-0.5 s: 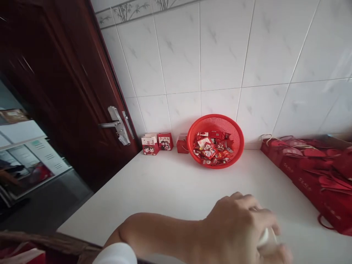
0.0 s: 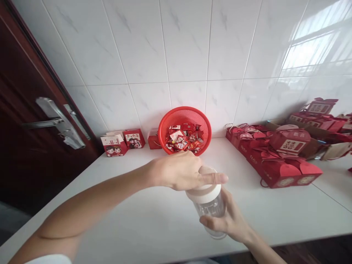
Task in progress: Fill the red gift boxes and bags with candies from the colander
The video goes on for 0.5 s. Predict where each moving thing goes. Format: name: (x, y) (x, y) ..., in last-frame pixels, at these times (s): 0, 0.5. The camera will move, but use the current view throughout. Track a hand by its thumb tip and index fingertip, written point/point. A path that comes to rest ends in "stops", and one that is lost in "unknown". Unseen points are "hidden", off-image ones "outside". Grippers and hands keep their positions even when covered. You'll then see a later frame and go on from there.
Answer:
clear water bottle with cream lid: (209, 207) (211, 191)
left hand: (223, 186)/(202, 185) (229, 192)/(204, 180)
right hand: (203, 220)/(197, 188) (202, 213)/(204, 187)

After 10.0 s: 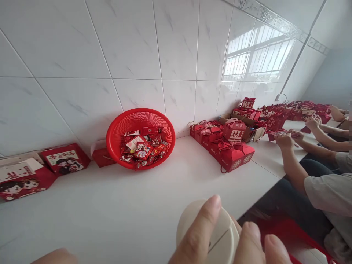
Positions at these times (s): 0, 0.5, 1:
clear water bottle with cream lid: hidden (223, 229) (238, 246)

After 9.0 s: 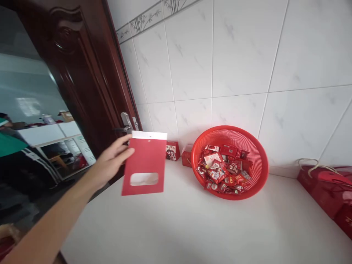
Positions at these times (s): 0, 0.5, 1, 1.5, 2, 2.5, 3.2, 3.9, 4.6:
red gift box with window: (146, 164) (203, 190) (217, 208) stops
left hand: (145, 145)/(141, 136) (196, 178)/(199, 166) (188, 169)/(193, 166) (203, 180)/(207, 175) (209, 160)/(210, 155) (210, 168)/(215, 162) (207, 161)/(214, 162) (224, 161)/(227, 156) (226, 167)/(228, 157)

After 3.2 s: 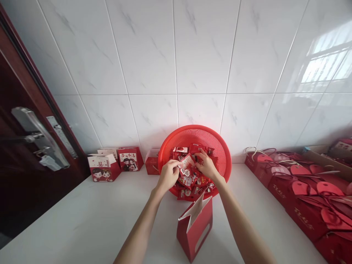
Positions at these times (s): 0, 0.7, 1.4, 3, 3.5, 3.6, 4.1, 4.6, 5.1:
red snack packet with cartoon couple: (196, 150) (198, 160) (203, 163) (235, 154) (230, 156) (231, 155) (238, 155) (250, 156) (248, 156)
white and red candy packet: (186, 163) hidden hidden (192, 167) (192, 167) (192, 167) (192, 167) (187, 164) (186, 144)
left hand: (177, 167)/(184, 166) (198, 168)/(199, 160) (202, 176)/(201, 162) unknown
right hand: (197, 164)/(193, 155) (207, 159)/(205, 157) (210, 161)/(212, 161) (241, 149)/(239, 153) (237, 151)/(237, 155) (237, 150)/(236, 153) (243, 149)/(243, 148) (250, 144)/(246, 146) (247, 147)/(246, 148)

